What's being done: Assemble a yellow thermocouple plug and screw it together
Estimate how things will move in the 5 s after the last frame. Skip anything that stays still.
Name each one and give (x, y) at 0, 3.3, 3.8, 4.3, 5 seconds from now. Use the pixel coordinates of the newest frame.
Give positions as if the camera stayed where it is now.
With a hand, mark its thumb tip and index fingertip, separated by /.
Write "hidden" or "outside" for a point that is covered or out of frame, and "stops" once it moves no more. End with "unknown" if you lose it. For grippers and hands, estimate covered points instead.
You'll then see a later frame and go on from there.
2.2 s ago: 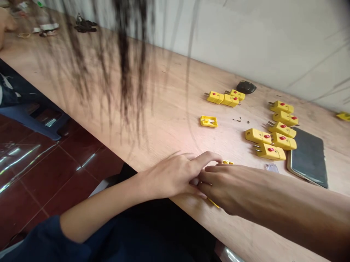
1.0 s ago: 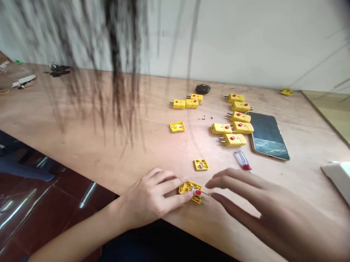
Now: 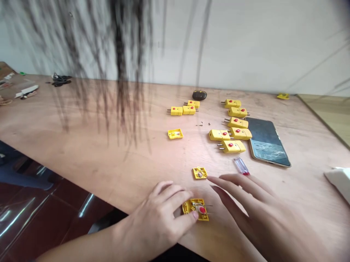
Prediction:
screwdriver with clear and red handle: (244, 171) hidden hidden (234, 201) (232, 201)
left hand: (194, 213)/(197, 212) (199, 239)/(204, 212) (202, 233)/(196, 212) (200, 224)/(195, 192) (198, 220)/(196, 197)

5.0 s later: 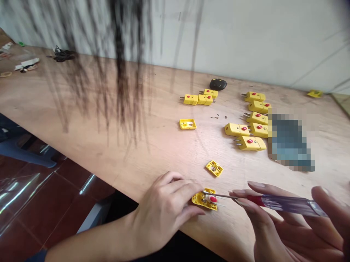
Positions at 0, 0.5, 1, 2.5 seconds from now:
left hand: (208, 214)/(209, 190) (211, 214)/(210, 191) (210, 212)/(209, 193) (213, 205)/(209, 191)
right hand: (238, 205)/(252, 189) (240, 204)/(300, 188) (239, 205)/(286, 189) (234, 208)/(279, 199)

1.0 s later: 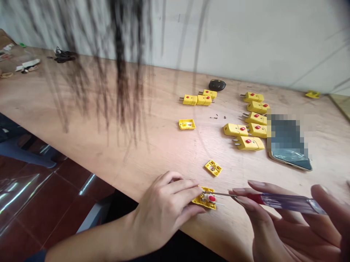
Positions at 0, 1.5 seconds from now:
screwdriver with clear and red handle: (260, 199) (254, 203)
left hand: (208, 210)/(208, 192) (212, 204)/(208, 190)
right hand: (237, 204)/(283, 187) (232, 207)/(276, 198)

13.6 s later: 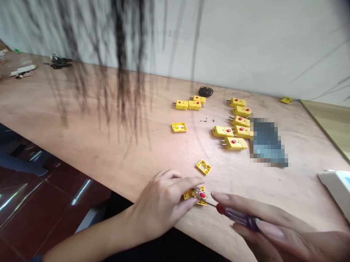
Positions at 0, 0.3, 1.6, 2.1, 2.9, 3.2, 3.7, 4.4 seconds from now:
square yellow plug cover: (203, 167) (203, 167) (203, 167) (203, 167) (213, 178) (217, 183) (209, 194) (205, 196)
screwdriver with clear and red handle: (224, 210) (224, 209) hidden (224, 202) (274, 203) stops
left hand: (196, 201)/(206, 181) (196, 201)/(207, 182) (197, 201)/(205, 181) (200, 204)/(205, 180) (202, 205)/(204, 197) (192, 194)/(196, 176) (208, 198)/(214, 186) (204, 205)/(216, 184)
right hand: (237, 219)/(224, 211) (231, 220)/(234, 201) unknown

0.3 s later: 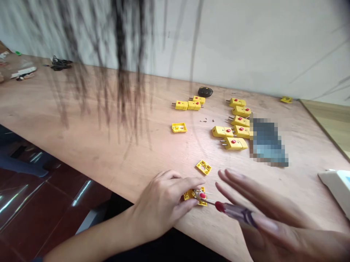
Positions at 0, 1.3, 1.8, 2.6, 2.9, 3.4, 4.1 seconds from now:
square yellow plug cover: (203, 167) (203, 167) (203, 167) (213, 178) (217, 183) (209, 193) (204, 196)
screwdriver with clear and red handle: (223, 208) hidden (223, 201) (273, 203) stops
left hand: (196, 201)/(206, 182) (197, 201)/(205, 181) (199, 204)/(205, 180) (202, 205)/(204, 197) (191, 193)/(196, 176) (208, 197)/(213, 186) (204, 204)/(216, 184)

